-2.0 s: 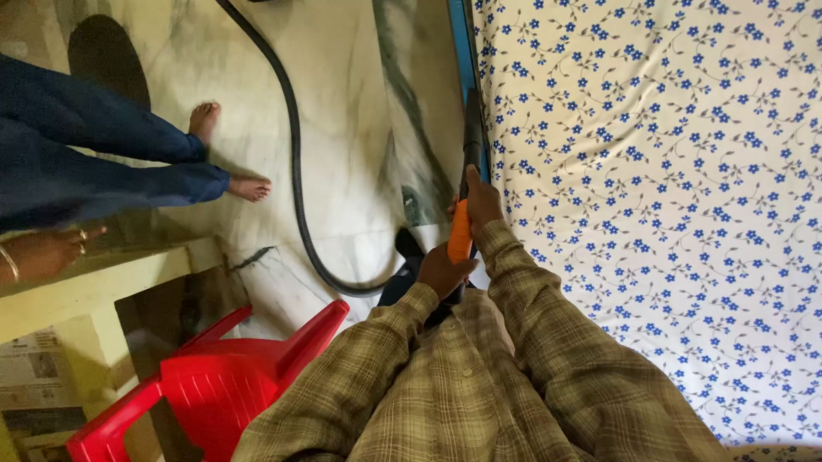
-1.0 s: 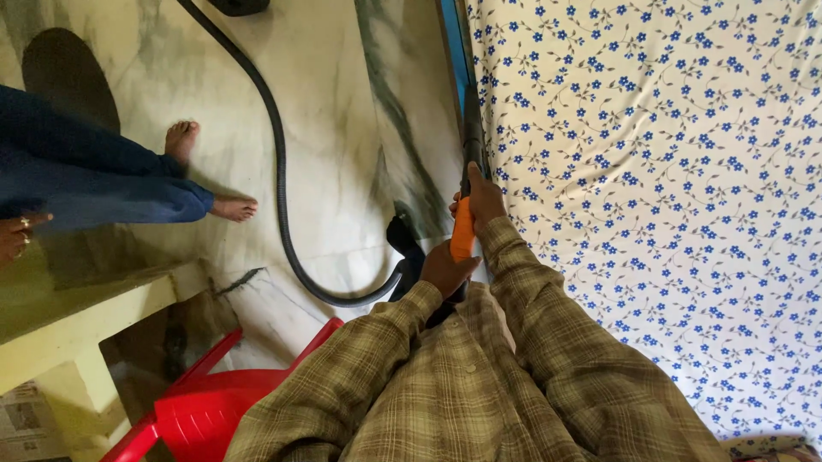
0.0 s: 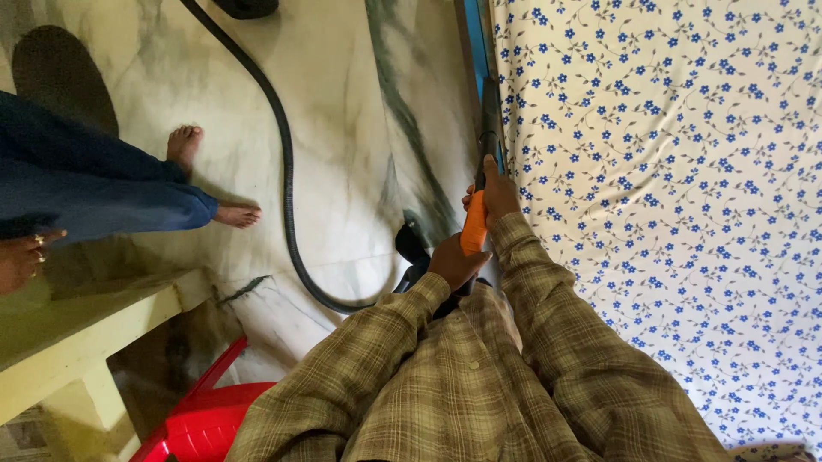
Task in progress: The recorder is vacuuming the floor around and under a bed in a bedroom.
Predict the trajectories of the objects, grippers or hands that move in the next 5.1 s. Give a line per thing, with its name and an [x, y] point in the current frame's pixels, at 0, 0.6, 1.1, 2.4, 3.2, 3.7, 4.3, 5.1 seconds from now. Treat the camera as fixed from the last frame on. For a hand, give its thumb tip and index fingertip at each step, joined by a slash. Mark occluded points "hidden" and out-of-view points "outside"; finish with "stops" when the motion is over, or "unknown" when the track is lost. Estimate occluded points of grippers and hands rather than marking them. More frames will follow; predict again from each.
orange and black vacuum hose handle with crevice nozzle: [482, 182] [480, 150] [489, 112] [478, 26] outside outside outside outside
left hand: [488, 255]/[473, 253] [489, 224]/[474, 222] [503, 187]/[488, 191] [482, 50]/[482, 80] [464, 27]/[467, 45] outside/[482, 17] outside/[485, 3] outside
right hand: [491, 156]/[478, 177] [490, 124]/[475, 149] [495, 86]/[484, 112] outside/[473, 21] outside/[456, 3] outside outside outside

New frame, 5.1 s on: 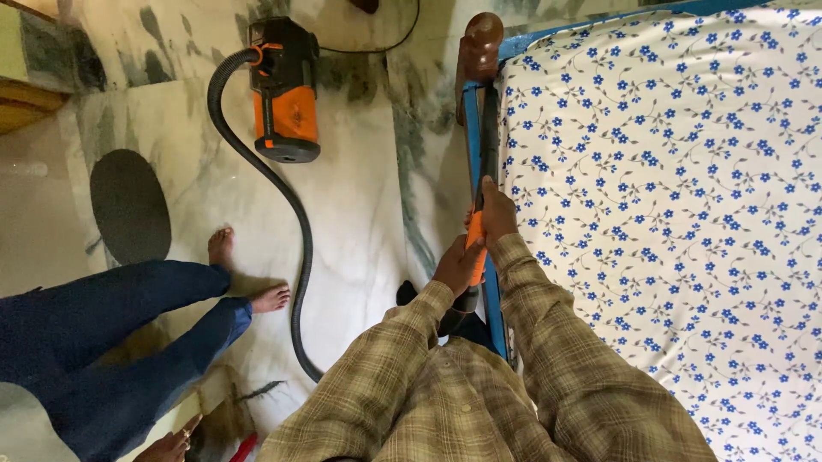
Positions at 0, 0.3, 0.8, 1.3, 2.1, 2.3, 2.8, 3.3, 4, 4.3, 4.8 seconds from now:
orange and black vacuum hose handle with crevice nozzle: [482, 195] [474, 197] [471, 197] [470, 233] [461, 262] [461, 270] [449, 282] [458, 202] [477, 183] [476, 181] [482, 186]
left hand: [481, 239]/[481, 249] [475, 242]/[477, 254] [472, 241]/[474, 252] [471, 272]/[476, 273] [455, 310]/[459, 312] [453, 314]/[456, 321] [438, 326]/[441, 332] [452, 240]/[453, 250] [473, 222]/[468, 236] [472, 218]/[469, 228] [466, 235]/[453, 227]
right hand: [489, 176]/[477, 200] [480, 179]/[470, 200] [475, 176]/[465, 204] [476, 210]/[465, 232] [469, 246]/[457, 263] [470, 253]/[457, 269] [457, 268]/[445, 282] [465, 178]/[456, 195] [490, 162]/[472, 186] [490, 160]/[474, 184] [501, 177]/[474, 183]

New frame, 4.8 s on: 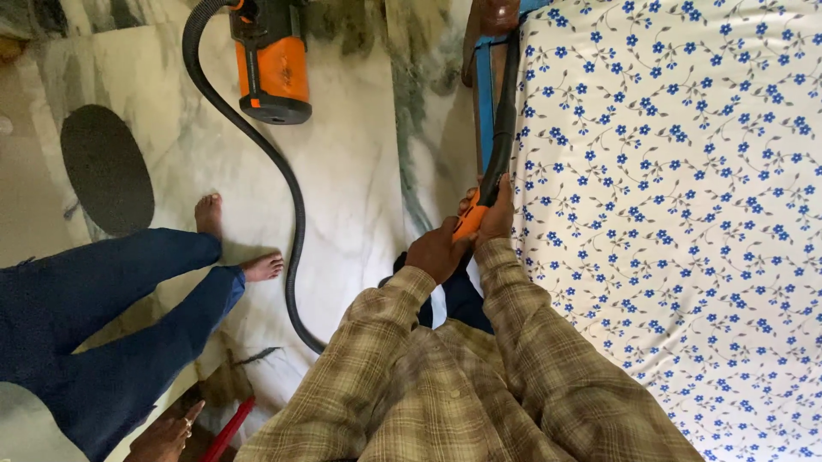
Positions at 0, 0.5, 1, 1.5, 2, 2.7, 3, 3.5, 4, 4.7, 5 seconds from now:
orange and black vacuum hose handle with crevice nozzle: [489, 184] [489, 182] [493, 180] [493, 184] [484, 180] [471, 182] [470, 180] [470, 178] [484, 180] stops
left hand: [470, 237]/[456, 226] [463, 240]/[443, 212] [465, 235]/[449, 204] [472, 241]/[454, 213] [475, 225]/[463, 214] [468, 226]/[465, 223] [467, 225]/[464, 222] [466, 223]/[467, 226] [480, 222]/[474, 219] [480, 220]/[480, 225] [481, 224]/[478, 228]
right hand: [511, 175]/[481, 179] [511, 180]/[477, 177] [516, 177]/[482, 175] [517, 176]/[483, 180] [501, 157]/[477, 173] [485, 155]/[466, 177] [484, 153]/[466, 175] [480, 151]/[464, 185] [503, 152]/[483, 173] [495, 150]/[480, 169] [501, 155]/[482, 180]

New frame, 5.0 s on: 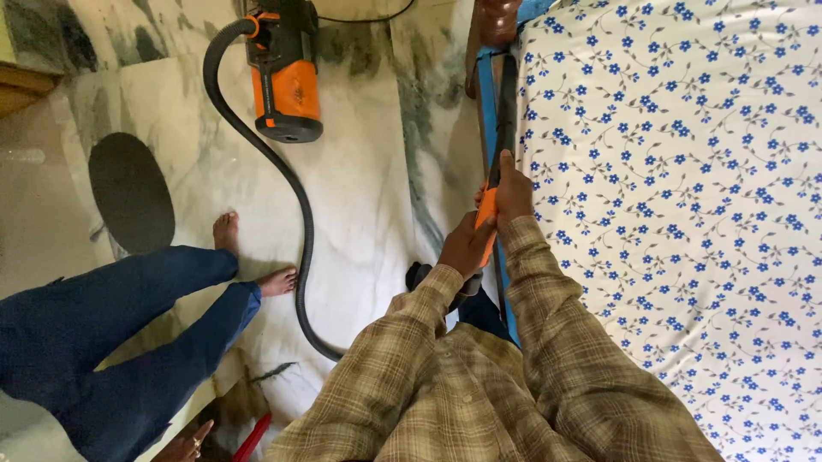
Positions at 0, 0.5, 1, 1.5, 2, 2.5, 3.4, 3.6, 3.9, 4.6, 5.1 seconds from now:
orange and black vacuum hose handle with crevice nozzle: [493, 180] [493, 181] [492, 181] [500, 178] [501, 177] [501, 177] [492, 181] [491, 184] [497, 183] [472, 231] [458, 267]
left hand: [492, 218]/[488, 224] [491, 224]/[490, 227] [491, 221]/[488, 227] [499, 217]/[497, 222] [500, 217]/[499, 224] [499, 218]/[497, 226] [484, 210]/[495, 229] [483, 216]/[496, 233] [485, 217]/[494, 235] [459, 263]/[469, 275] [443, 291]/[447, 311]
right hand: [508, 151]/[491, 176] [505, 153]/[490, 172] [506, 153]/[490, 176] [512, 148]/[496, 172] [513, 148]/[496, 174] [515, 154]/[494, 175] [481, 167]/[483, 180] [480, 173]/[482, 188] [486, 174]/[487, 184] [461, 219]/[461, 232] [453, 250]/[450, 259]

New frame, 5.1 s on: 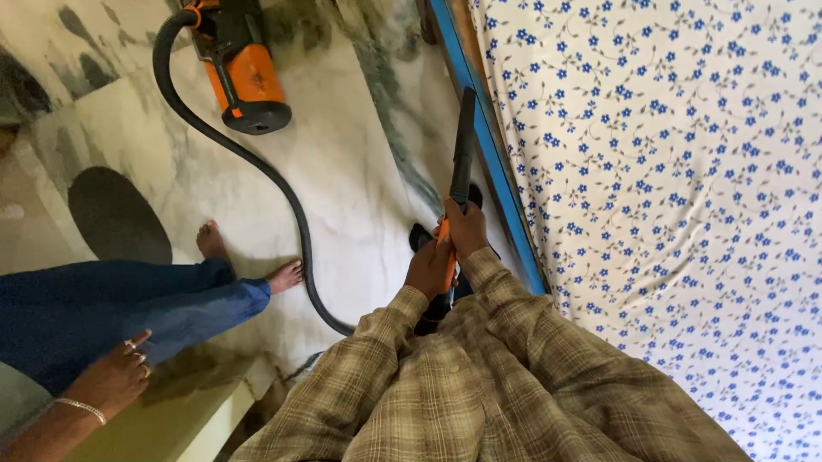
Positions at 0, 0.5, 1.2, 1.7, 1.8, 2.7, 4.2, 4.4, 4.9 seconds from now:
orange and black vacuum hose handle with crevice nozzle: [455, 212] [459, 226] [475, 272] [499, 305] [503, 311] [492, 357] [467, 355] [461, 341] [481, 373]
left hand: [447, 239]/[455, 258] [452, 251]/[457, 272] [468, 298]/[471, 315] [494, 334]/[490, 351] [497, 341]/[491, 361] [475, 387]/[455, 393] [443, 379]/[433, 393] [440, 366]/[433, 375] [461, 400]/[438, 404]
right hand: [446, 197]/[446, 208] [452, 210]/[452, 222] [468, 256]/[466, 271] [494, 288]/[487, 300] [497, 296]/[490, 307] [492, 348]/[483, 353] [463, 347]/[453, 351] [462, 331]/[452, 338] [482, 362]/[468, 362]

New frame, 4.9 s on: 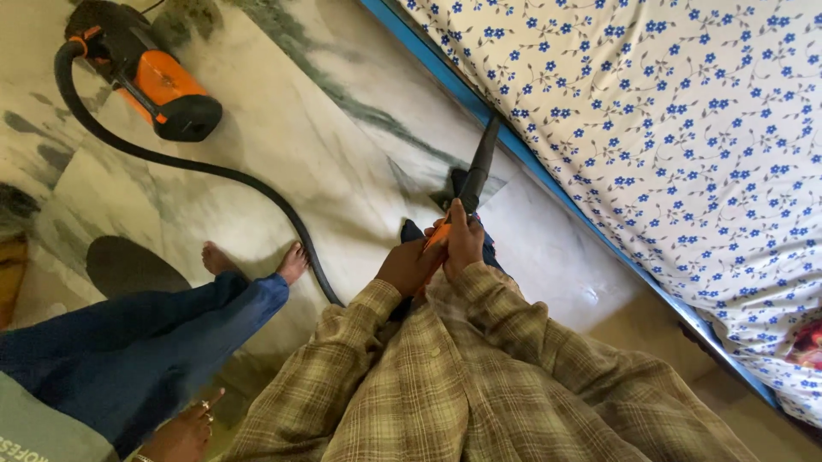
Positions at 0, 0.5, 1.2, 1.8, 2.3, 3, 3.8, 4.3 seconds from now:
orange and black vacuum hose handle with crevice nozzle: [460, 213] [451, 208] [457, 215] [500, 246] [474, 237] [524, 256] [543, 279] [523, 271]
left hand: [443, 241]/[433, 265] [430, 235]/[426, 262] [433, 237]/[424, 267] [476, 262]/[459, 284] [455, 251]/[444, 278] [508, 272]/[481, 282] [532, 291]/[490, 297] [510, 281]/[482, 290]
right hand: [457, 203]/[448, 213] [447, 196]/[440, 208] [459, 200]/[447, 215] [506, 233]/[491, 241] [479, 220]/[465, 230] [536, 242]/[516, 250] [560, 269]/[536, 270] [536, 258]/[516, 259]

